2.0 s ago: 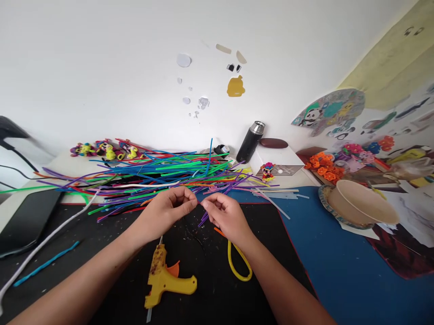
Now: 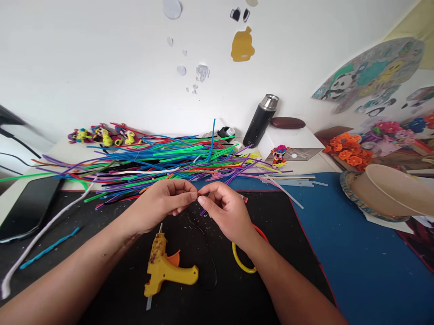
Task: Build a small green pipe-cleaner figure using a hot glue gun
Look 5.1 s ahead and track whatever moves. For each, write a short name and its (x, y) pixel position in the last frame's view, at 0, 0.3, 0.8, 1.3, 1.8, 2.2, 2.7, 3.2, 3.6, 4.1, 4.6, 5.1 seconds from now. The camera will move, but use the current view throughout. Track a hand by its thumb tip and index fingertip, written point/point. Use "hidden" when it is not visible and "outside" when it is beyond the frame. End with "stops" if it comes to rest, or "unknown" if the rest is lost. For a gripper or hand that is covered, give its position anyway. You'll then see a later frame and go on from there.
left hand: (202, 195)/(195, 202) (202, 196)/(195, 202) (203, 196)/(196, 203) (204, 195)/(196, 203) (203, 192)/(196, 198) (206, 196)/(199, 203) (204, 197)/(197, 201) (208, 196)/(198, 200) (203, 196)/(199, 201) (202, 199)/(196, 202) (204, 203)/(196, 207) (203, 205)/(196, 206)
right hand: (198, 197)/(199, 196) (199, 197)/(200, 199) (199, 197)/(202, 199) (200, 197)/(202, 199) (202, 192)/(204, 195) (202, 194)/(204, 197) (201, 195)/(204, 199) (202, 196)/(204, 199) (203, 198)/(205, 199) (203, 198)/(205, 200) (202, 205)/(204, 206) (200, 205)/(202, 207)

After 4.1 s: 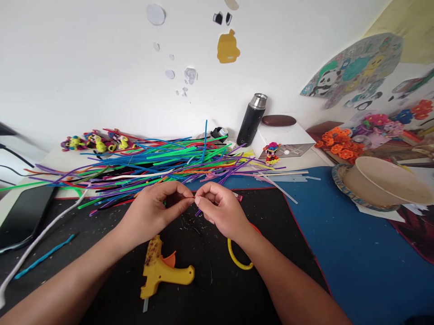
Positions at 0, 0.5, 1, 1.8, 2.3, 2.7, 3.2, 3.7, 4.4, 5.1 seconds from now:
left hand: (194, 198)/(189, 203) (196, 203)/(189, 207) (195, 205)/(189, 207) (185, 209)/(186, 213) (186, 208)/(188, 211) (195, 200)/(192, 205) (200, 201)/(192, 202) (197, 204)/(189, 202) (196, 200)/(187, 202) (196, 203)/(187, 206)
right hand: (194, 198)/(197, 200) (194, 205)/(197, 205) (192, 205)/(195, 206) (196, 211)/(195, 213) (195, 210)/(196, 210) (195, 203)/(198, 203) (195, 200)/(199, 200) (190, 198)/(195, 199) (193, 196)/(196, 197) (187, 203)/(196, 200)

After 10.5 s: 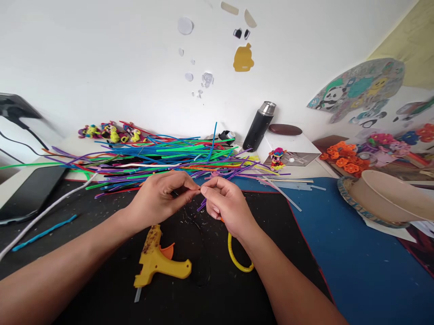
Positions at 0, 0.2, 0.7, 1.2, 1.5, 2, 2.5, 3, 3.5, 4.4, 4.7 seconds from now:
left hand: (195, 189)/(195, 194) (196, 189)/(195, 194) (194, 183)/(193, 187) (194, 185)/(195, 188) (195, 186)/(197, 191) (199, 189)/(200, 190) (201, 189)/(200, 192) (205, 188)/(201, 191) stops

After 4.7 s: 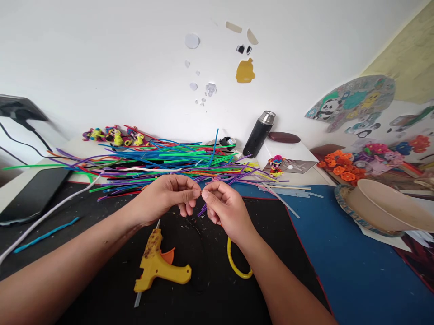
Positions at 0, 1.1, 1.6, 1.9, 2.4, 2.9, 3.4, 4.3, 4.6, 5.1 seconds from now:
left hand: (207, 195)/(200, 199) (204, 194)/(200, 195) (203, 194)/(200, 195) (203, 195)/(200, 195) (201, 195)/(200, 196) (199, 193)/(200, 196) (198, 194)/(200, 198) (198, 195)/(199, 199) (198, 196)/(198, 200) (205, 195)/(200, 197)

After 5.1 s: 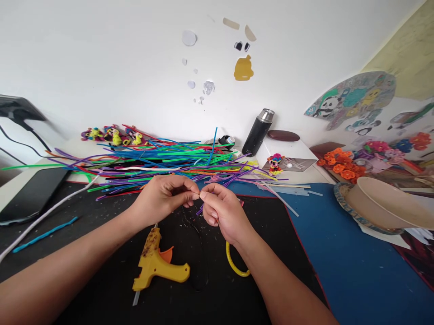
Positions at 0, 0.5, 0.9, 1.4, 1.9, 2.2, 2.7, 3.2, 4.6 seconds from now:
right hand: (200, 191)/(204, 198) (199, 190)/(205, 197) (205, 188)/(202, 188) (208, 190)/(205, 196) (209, 181)/(214, 203) (201, 188)/(202, 193) (201, 188)/(203, 194) (201, 191)/(203, 196) (223, 173)/(222, 180)

